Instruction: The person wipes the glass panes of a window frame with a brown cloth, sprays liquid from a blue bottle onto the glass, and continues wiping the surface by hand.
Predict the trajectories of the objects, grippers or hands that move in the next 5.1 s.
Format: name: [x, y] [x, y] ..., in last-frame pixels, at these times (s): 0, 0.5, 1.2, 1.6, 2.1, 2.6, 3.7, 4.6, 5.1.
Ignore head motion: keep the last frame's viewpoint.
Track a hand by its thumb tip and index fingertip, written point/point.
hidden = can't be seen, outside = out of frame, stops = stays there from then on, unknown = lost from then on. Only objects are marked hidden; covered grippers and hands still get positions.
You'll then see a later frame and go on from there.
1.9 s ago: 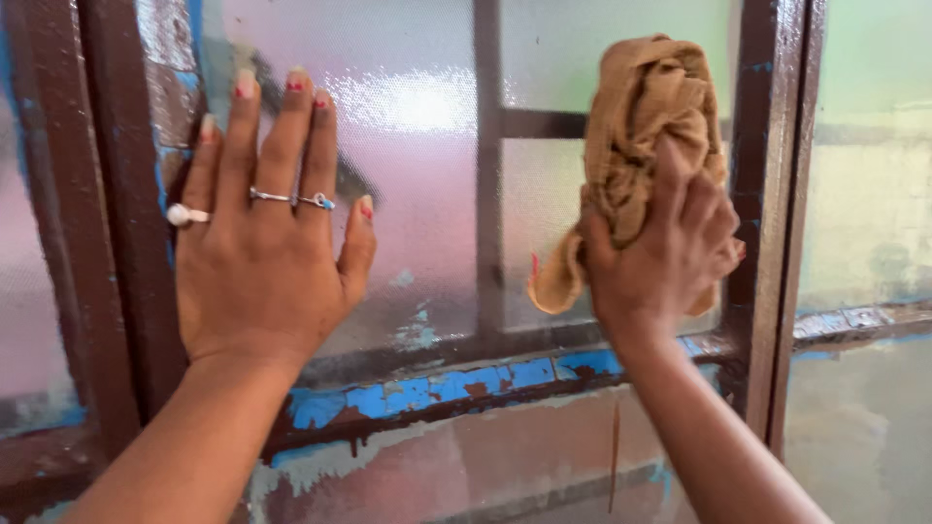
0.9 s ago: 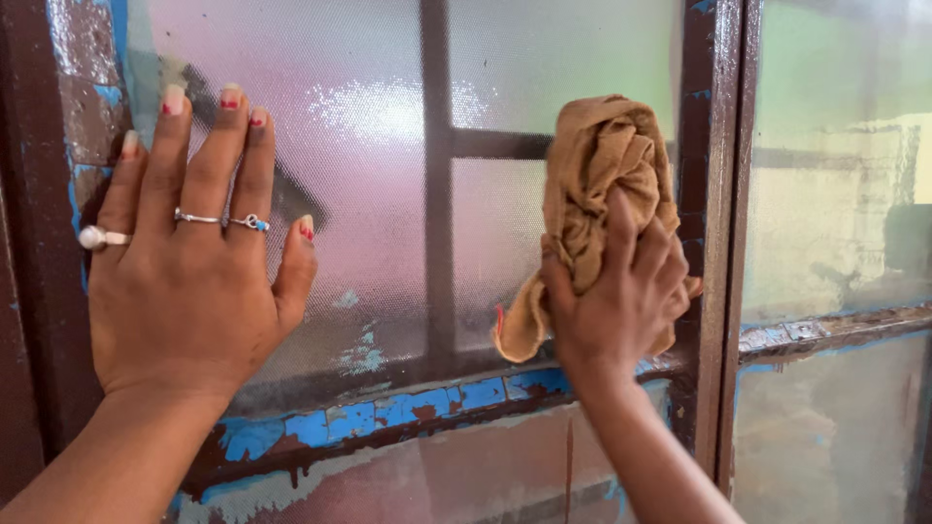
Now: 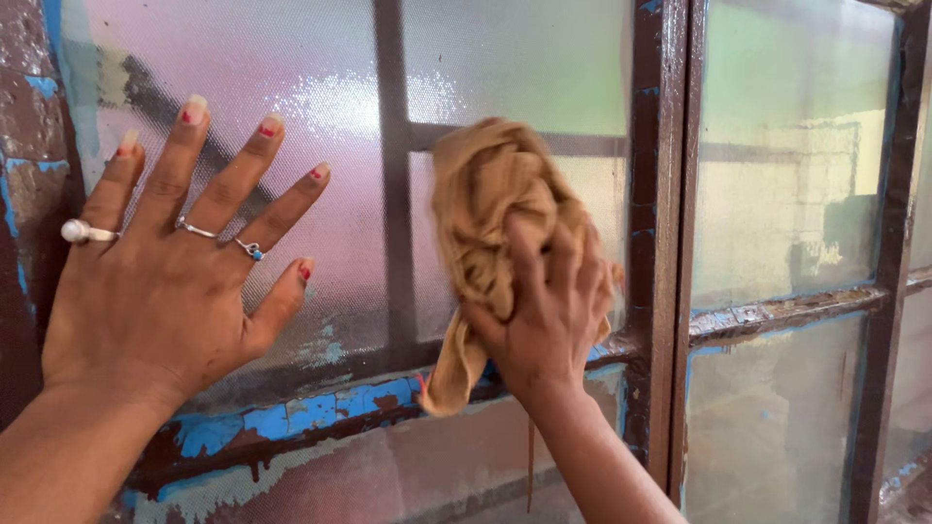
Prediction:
brown cloth: [513, 247] [547, 237] [495, 190] [467, 172] [442, 189] [410, 198] [233, 145] [243, 193] [277, 221]
left hand: [306, 275]/[320, 172] [293, 261]/[320, 175] [269, 219]/[309, 165] [233, 145]/[282, 85] [215, 144]/[227, 50] [219, 147]/[239, 57] [266, 193]/[259, 60] [322, 224]/[355, 190] [381, 263]/[355, 234]
right hand: [452, 307]/[494, 225] [473, 282]/[528, 210] [426, 234]/[481, 155] [439, 240]/[470, 140] [423, 239]/[443, 151] [385, 259]/[412, 170] [174, 272]/[260, 58] [474, 216]/[501, 154] [473, 216]/[503, 153]

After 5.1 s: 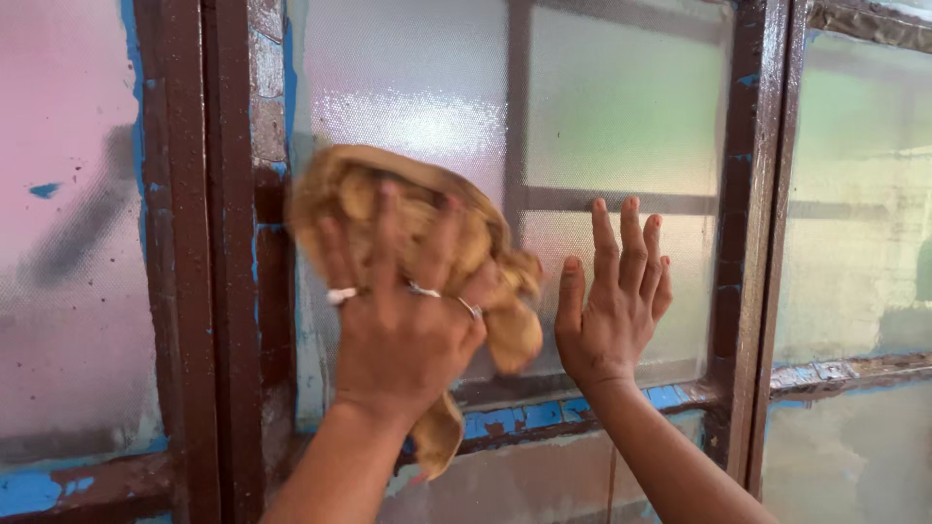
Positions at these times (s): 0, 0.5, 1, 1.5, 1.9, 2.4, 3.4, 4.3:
brown cloth: [411, 262] [448, 293] [392, 230] [370, 203] [374, 220] [429, 243] [395, 201] [383, 208]
left hand: [492, 302]/[474, 277] [490, 388]/[506, 334] [441, 315]/[456, 267] [449, 253]/[449, 222] [501, 285]/[448, 232] [474, 335]/[483, 235] [433, 304]/[443, 215] [455, 273]/[433, 194]

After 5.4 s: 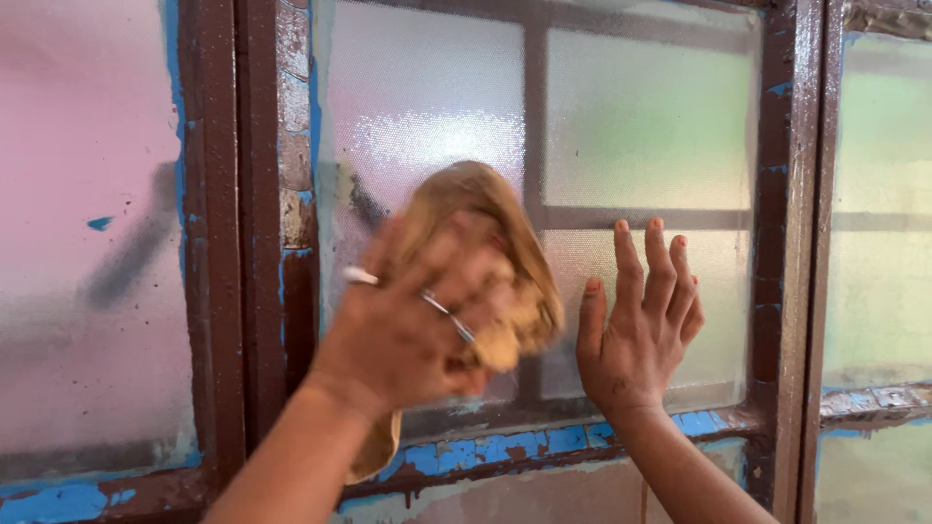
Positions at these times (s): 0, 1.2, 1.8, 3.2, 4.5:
brown cloth: [463, 284] [485, 305] [404, 256] stops
left hand: [502, 362]/[517, 283] [530, 391]/[535, 308] [466, 335]/[441, 241] [478, 305]/[449, 235] [478, 299]/[443, 234]
right hand: [595, 284]/[626, 228] [592, 284]/[622, 228] [593, 285]/[623, 229] [585, 297]/[613, 231] [592, 306]/[618, 241]

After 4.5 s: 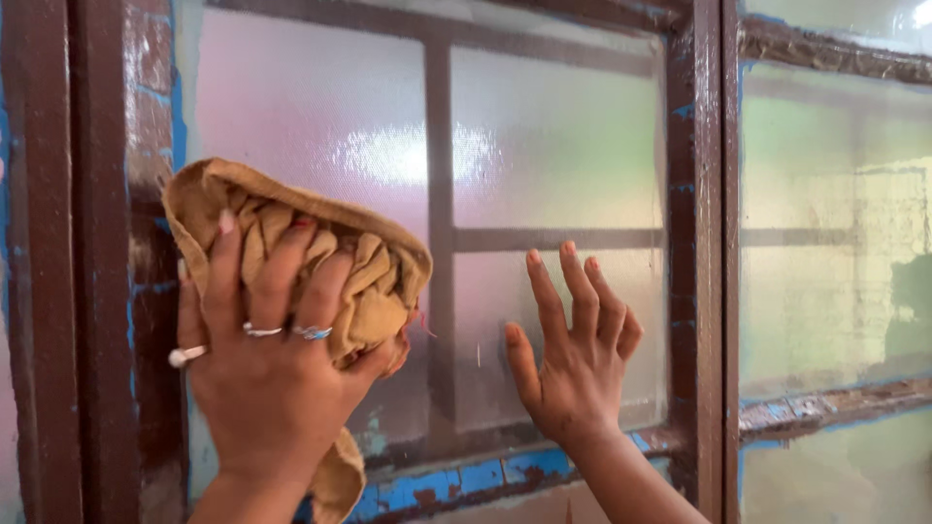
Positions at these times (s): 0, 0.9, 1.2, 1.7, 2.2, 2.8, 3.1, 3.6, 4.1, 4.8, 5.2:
brown cloth: [299, 284] [442, 287] [441, 293] [476, 300] [474, 309] [539, 263] [447, 326] [458, 393] [515, 321] [574, 306] [531, 327]
left hand: [388, 327]/[338, 259] [477, 368]/[488, 277] [475, 369]/[473, 269] [371, 278]/[374, 205] [318, 259]/[350, 184] [317, 255]/[348, 186] [331, 265]/[351, 187] [337, 285]/[344, 194] [342, 310]/[338, 211] [345, 329]/[333, 231] [346, 329]/[331, 233]
right hand: [514, 328]/[536, 260] [528, 301]/[589, 221] [420, 354]/[481, 233] [456, 346]/[481, 241] [433, 346]/[437, 257] [490, 281]/[514, 203] [411, 397]/[394, 304] [442, 409]/[420, 345] [481, 357]/[474, 287] [528, 317]/[557, 248] [492, 353]/[495, 288]

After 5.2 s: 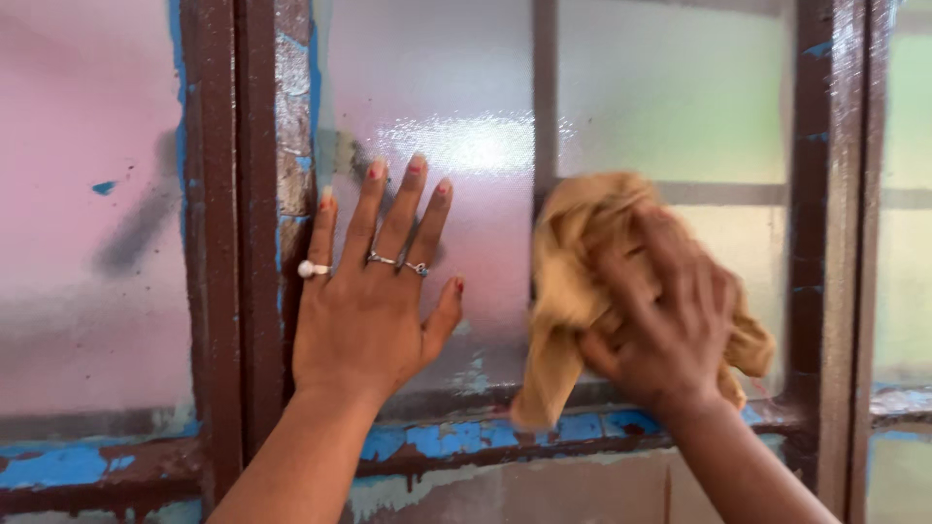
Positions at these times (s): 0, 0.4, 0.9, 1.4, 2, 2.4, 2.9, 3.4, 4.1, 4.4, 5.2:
brown cloth: [633, 288] [593, 306] [618, 294] [612, 306] [651, 269] [673, 276] [690, 257] [691, 262] [647, 298] [698, 293] [635, 317]
right hand: [588, 315]/[597, 246] [548, 347]/[548, 286] [540, 344]/[589, 247] [546, 328]/[578, 233] [578, 259]/[614, 182] [609, 266]/[638, 203] [626, 226]/[667, 173] [621, 233]/[673, 175] [600, 280]/[620, 217] [633, 266]/[672, 206] [605, 299]/[615, 240]

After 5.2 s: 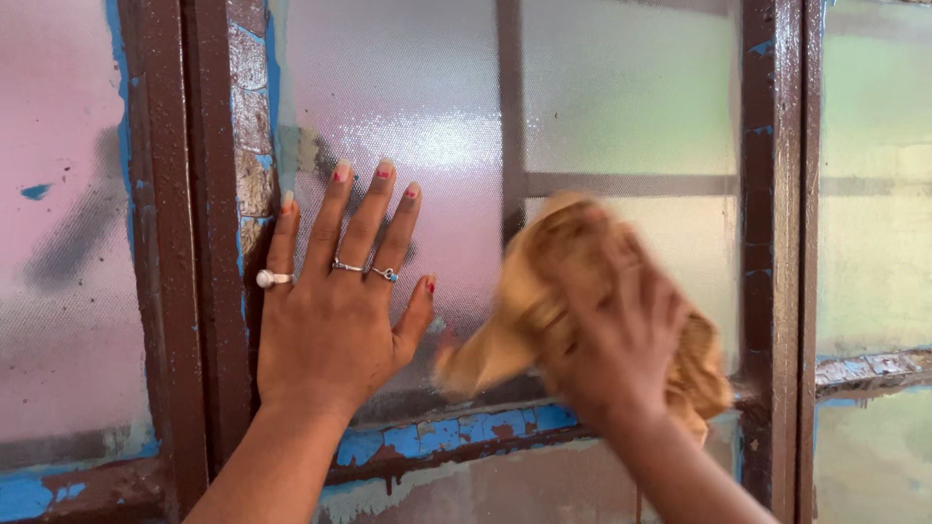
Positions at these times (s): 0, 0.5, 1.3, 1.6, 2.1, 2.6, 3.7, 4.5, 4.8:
brown cloth: [600, 309] [567, 321] [657, 264] [592, 312] [604, 316] [598, 292] [631, 318] [644, 306] [640, 311]
left hand: [424, 281]/[416, 192] [422, 281]/[415, 192] [421, 280]/[414, 193] [423, 283]/[414, 193] [422, 280]/[413, 195] [417, 277]/[413, 193] [415, 275]/[411, 210] [434, 308]/[410, 207] [431, 310]/[411, 209]
right hand: [571, 292]/[579, 234] [525, 335]/[530, 266] [580, 247]/[621, 182] [527, 350]/[511, 273] [535, 361]/[525, 288] [524, 325]/[532, 246] [556, 346]/[562, 278] [582, 272]/[639, 224] [550, 331]/[573, 251]

